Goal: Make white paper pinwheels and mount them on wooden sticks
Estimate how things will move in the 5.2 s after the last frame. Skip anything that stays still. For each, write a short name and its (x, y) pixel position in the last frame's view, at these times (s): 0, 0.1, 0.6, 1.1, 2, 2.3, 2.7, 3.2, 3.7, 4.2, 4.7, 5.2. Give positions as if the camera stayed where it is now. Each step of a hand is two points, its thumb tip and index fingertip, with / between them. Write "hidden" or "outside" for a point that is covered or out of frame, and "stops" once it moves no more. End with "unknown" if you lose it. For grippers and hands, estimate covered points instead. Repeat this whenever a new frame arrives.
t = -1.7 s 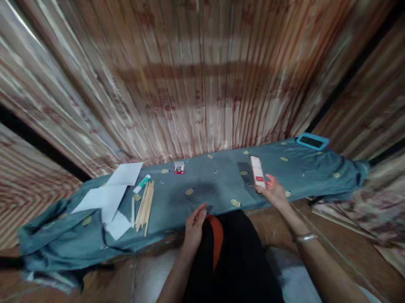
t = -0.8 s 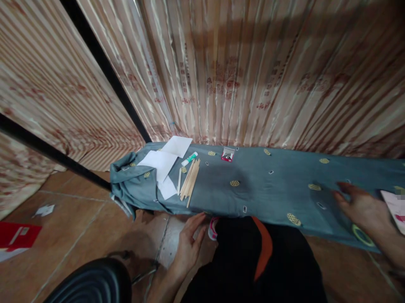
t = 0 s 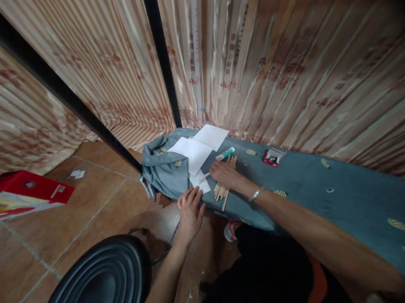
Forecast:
white pen: (205, 176) (211, 166) (217, 174) (216, 179) (215, 179) (217, 178) (218, 174) (214, 180) (210, 176) stops
left hand: (203, 203)/(204, 191) (202, 204)/(203, 191) (205, 204)/(204, 191) (206, 204)/(204, 191) (206, 204)/(204, 191) (205, 204)/(204, 192) (206, 204)/(204, 192) (206, 204)/(206, 192) (221, 215)/(220, 198) (292, 221)/(298, 201) (286, 208)/(288, 196) (227, 164)/(228, 154)
right hand: (216, 172)/(214, 175) (216, 169)/(214, 172) (202, 174)/(202, 178) (202, 179)/(202, 181) (202, 180)/(203, 182) (202, 178)/(203, 179) (204, 174)/(204, 172) (217, 179)/(208, 171) (224, 173)/(218, 159) (310, 187)/(311, 170) (341, 211)/(338, 201) (317, 208)/(315, 199)

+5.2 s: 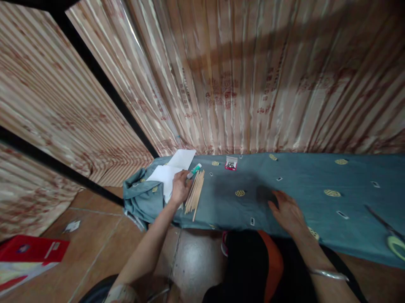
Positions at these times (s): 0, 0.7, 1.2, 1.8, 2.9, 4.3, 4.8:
square white paper sheet: (166, 175) (165, 175) (252, 193) (252, 196) (246, 193) (246, 191) (249, 193)
left hand: (192, 181)/(192, 173) (169, 177)/(170, 178) (250, 208)/(253, 209) (245, 210)/(250, 209) (257, 225)/(253, 204) (254, 220)/(253, 203) (235, 225)/(237, 205)
right hand: (270, 199)/(270, 191) (267, 199)/(267, 191) (272, 201)/(274, 186) (276, 209)/(271, 208) (262, 192)/(260, 192) (255, 198)/(264, 186) (279, 198)/(287, 188)

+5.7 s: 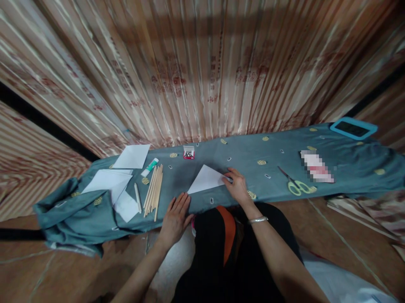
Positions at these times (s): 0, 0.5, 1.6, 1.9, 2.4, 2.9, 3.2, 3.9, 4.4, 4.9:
square white paper sheet: (206, 179) (214, 168) (201, 180) (201, 187) (203, 192) stops
left hand: (192, 213)/(192, 197) (203, 197)/(206, 180) (191, 189)/(195, 190) (192, 200)/(197, 200) (191, 201)/(194, 199) (190, 196)/(192, 189) (201, 204)/(207, 194) (190, 203)/(191, 200) (188, 200)/(190, 204) (188, 198)/(186, 204)
right hand: (223, 178)/(222, 177) (225, 179)/(224, 180) (218, 187)/(206, 178) (219, 193)/(211, 194) (217, 193)/(216, 198) (217, 189)/(217, 192) (215, 188)/(216, 191) (216, 192)/(217, 195) (216, 188)/(219, 195) (217, 187)/(220, 192)

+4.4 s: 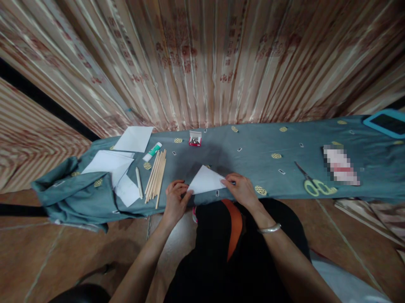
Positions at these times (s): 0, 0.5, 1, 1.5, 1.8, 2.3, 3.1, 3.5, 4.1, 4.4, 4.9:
left hand: (191, 190)/(193, 193) (192, 187)/(188, 193) (207, 193)/(212, 181) (216, 200)/(216, 184) (216, 200)/(216, 184) (215, 199)/(217, 184) (208, 199)/(212, 184) (183, 210)/(186, 193) (180, 214)/(185, 196) stops
right hand: (223, 179)/(225, 186) (223, 178)/(226, 184) (223, 177)/(226, 183) (223, 176)/(225, 182) (224, 176)/(225, 182) (219, 179)/(222, 173) (225, 183)/(226, 169) (234, 181)/(231, 170) (224, 178)/(222, 173) (217, 179)/(217, 175) (222, 179)/(218, 179)

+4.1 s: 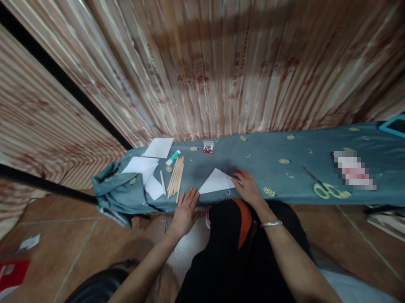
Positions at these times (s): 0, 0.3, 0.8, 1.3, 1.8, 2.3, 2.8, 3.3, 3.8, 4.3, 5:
square white paper sheet: (217, 181) (216, 182) (217, 181) (219, 181) (219, 177) (221, 175) (221, 177) (222, 177) (220, 177) (211, 167) (207, 167)
green-handled scissors: (321, 185) (321, 185) (321, 185) (321, 185) (321, 185) (321, 185) (321, 185) (321, 185) (315, 180) (321, 185) (304, 185)
left hand: (196, 209)/(200, 193) (197, 211)/(199, 194) (196, 210)/(199, 193) (204, 188)/(199, 175) (206, 179)/(210, 174) (207, 172)/(207, 165) (207, 176)/(201, 163) (216, 186)/(220, 181) (213, 185)/(213, 176) (206, 179)/(204, 170) (203, 178)/(200, 169)
right hand: (234, 179)/(232, 175) (228, 181)/(228, 177) (232, 180)/(229, 180) (235, 179)/(231, 178) (237, 185)/(231, 181) (232, 186)/(224, 183) (231, 187)/(225, 184) (235, 186)/(227, 178) (306, 180)/(308, 173) (323, 188)/(324, 183) (302, 188)/(309, 187)

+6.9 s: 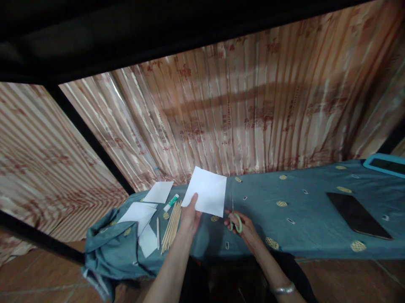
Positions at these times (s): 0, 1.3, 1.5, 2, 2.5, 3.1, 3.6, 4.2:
green-handled scissors: (234, 215) (217, 224) stops
right hand: (228, 214)/(224, 213) (220, 234)/(214, 235) (220, 234)/(214, 234) (220, 236)/(215, 234) (219, 238)/(216, 235) (220, 238)/(217, 233) (220, 235)/(217, 232) (220, 234)/(218, 234)

